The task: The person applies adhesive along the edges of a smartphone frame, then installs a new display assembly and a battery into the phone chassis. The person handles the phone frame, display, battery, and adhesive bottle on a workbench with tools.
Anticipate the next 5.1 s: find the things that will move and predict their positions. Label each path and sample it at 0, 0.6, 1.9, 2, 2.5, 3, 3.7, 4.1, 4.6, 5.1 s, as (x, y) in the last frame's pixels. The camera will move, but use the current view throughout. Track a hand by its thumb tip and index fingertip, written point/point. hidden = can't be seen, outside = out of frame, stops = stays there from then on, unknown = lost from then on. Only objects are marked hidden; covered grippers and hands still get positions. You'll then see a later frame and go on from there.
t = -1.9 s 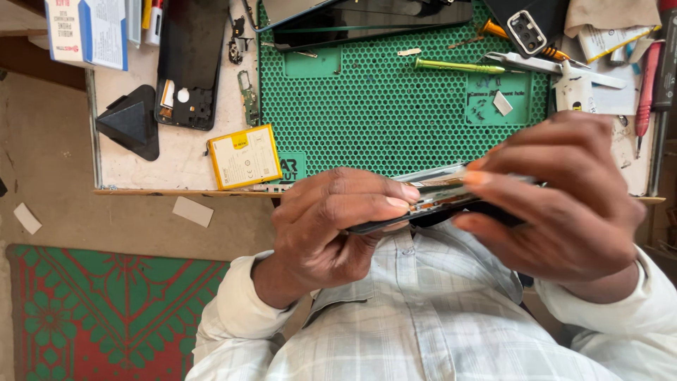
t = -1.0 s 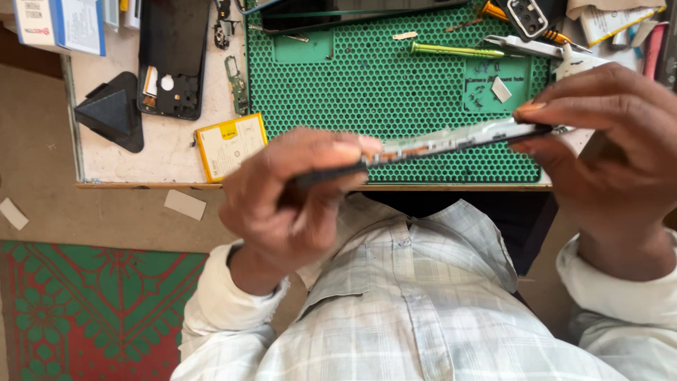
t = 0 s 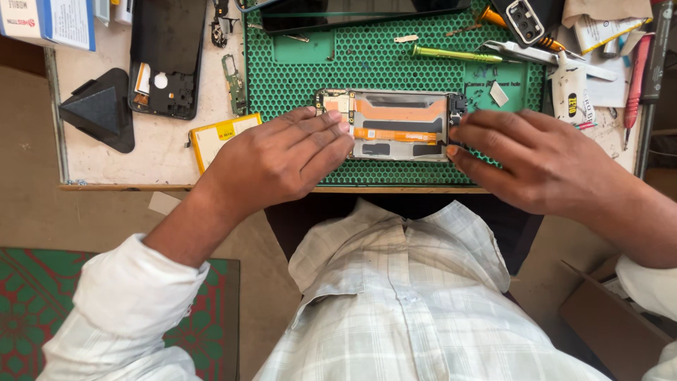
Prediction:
open smartphone chassis with display: (391, 126) (381, 120) stops
left hand: (333, 149)/(342, 138) (312, 148)/(319, 139) (313, 143)/(310, 139) (314, 145)/(311, 139) (313, 143)/(311, 140) (313, 140)/(312, 138) (309, 143)/(317, 131) stops
right hand: (480, 169)/(456, 152) (426, 140)/(415, 123) (366, 148)/(357, 122) (366, 145)/(361, 125) (359, 148)/(352, 128) (378, 153)/(374, 134) (375, 148)/(359, 126) (384, 142)/(354, 127) (386, 154)/(354, 132) (386, 149)/(352, 131)

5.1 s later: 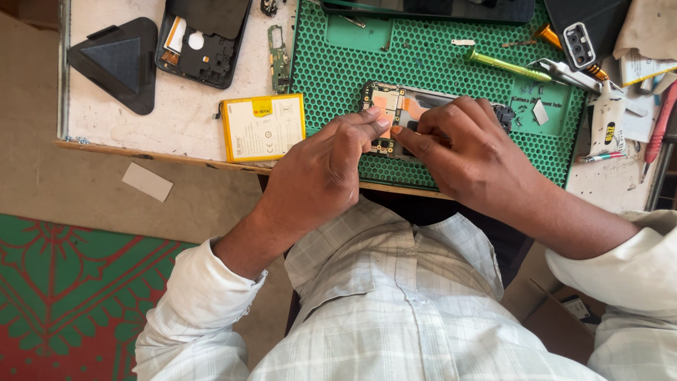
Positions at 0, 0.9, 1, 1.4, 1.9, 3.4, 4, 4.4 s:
left hand: (353, 142)/(372, 129) (355, 140)/(370, 130) (355, 140)/(371, 129) (351, 141)/(369, 130) (353, 142)/(371, 129) (368, 151)/(386, 133) (403, 148)/(403, 127) (396, 142)/(391, 140)
right hand: (424, 156)/(396, 134) (425, 160)/(398, 134) (422, 158)/(396, 134) (424, 149)/(404, 130) (418, 158)/(398, 136) (506, 174)/(473, 150) (459, 158)/(421, 141) (454, 156)/(412, 140)

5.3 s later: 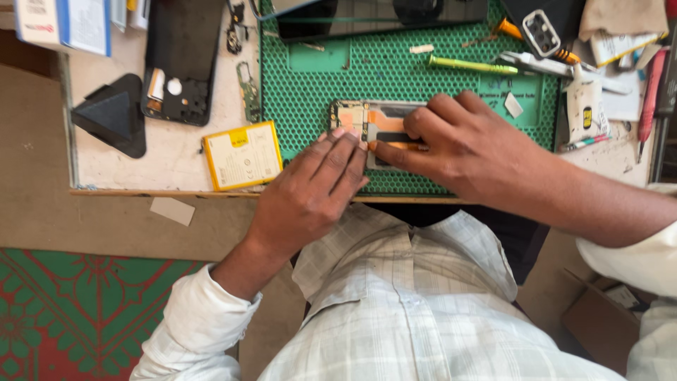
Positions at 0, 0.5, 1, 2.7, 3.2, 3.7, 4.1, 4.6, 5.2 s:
white vivo battery with green tab: (621, 45) (621, 45) (621, 45) (621, 45) (632, 17) outside (629, 41) (451, 134) (423, 134)
left hand: (363, 179)/(358, 144) (365, 198)/(355, 154) (357, 172)/(364, 149) (357, 167)/(362, 152) (356, 165)/(362, 150) (357, 167)/(364, 148) (355, 166)/(363, 143) (392, 186)/(402, 158) (400, 188)/(410, 164)
right hand: (418, 161)/(379, 148) (413, 162)/(372, 146) (417, 123)/(408, 106) outside outside outside (631, 44)/outside (462, 191)/(435, 102) (449, 164)/(409, 121)

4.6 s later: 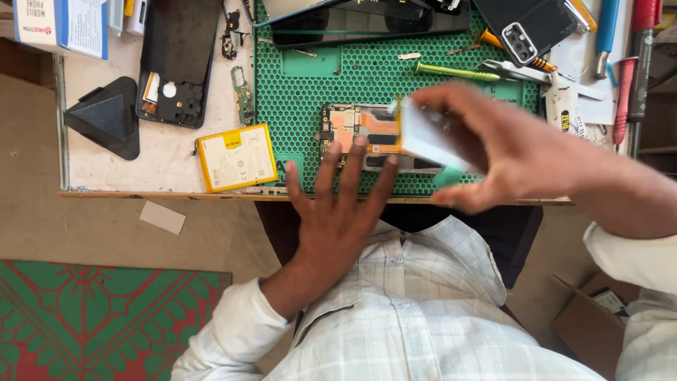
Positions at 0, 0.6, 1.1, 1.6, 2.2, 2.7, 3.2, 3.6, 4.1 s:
white vivo battery with green tab: (436, 138) (407, 137) (398, 151) (397, 136) (396, 139) (395, 137) stops
left hand: (381, 191)/(390, 162) (389, 193)/(398, 169) (392, 196)/(397, 178) (392, 192)/(396, 172) (390, 194)/(395, 173) (389, 191)/(395, 172) (386, 192)/(395, 169) (335, 172)/(346, 146) (340, 166)/(350, 142)
right hand: (448, 194)/(421, 108) (435, 167)/(396, 126) (407, 184)/(386, 137) (405, 171)/(391, 142) (406, 169)/(387, 152) (404, 170)/(396, 144) (421, 197)/(408, 141) (421, 166)/(408, 140) (402, 148)/(369, 121)

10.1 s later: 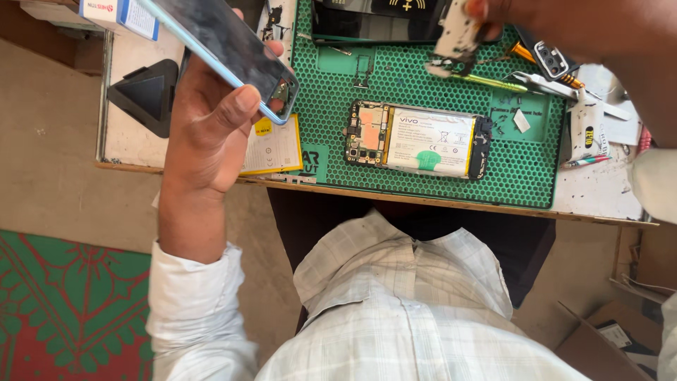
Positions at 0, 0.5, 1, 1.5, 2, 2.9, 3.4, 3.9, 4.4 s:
black and silver motherboard cover: (458, 40) (351, 121) (363, 121) (360, 133) (362, 131) (370, 128) stops
light blue phone frame with grey panel: (220, 42) (187, 73) (176, 63) (181, 68) (180, 68) (298, 67) (467, 110) (415, 142) (413, 137)
left hand: (251, 97)/(237, 24) (219, 118)/(202, 50) (208, 118)/(193, 46) (224, 119)/(200, 47) (227, 120)/(200, 51) (371, 146)/(301, 36) (358, 142)/(320, 45) (360, 200)/(356, 97) (366, 183)/(358, 101)
right hand: (482, 5)/(487, 18) (379, 102)/(382, 105) (379, 101)/(383, 72) (359, 174)/(352, 119) (365, 173)/(359, 141) (401, 161)/(399, 49) (475, 193)/(496, 65) (431, 197)/(435, 107) (430, 189)/(434, 106)

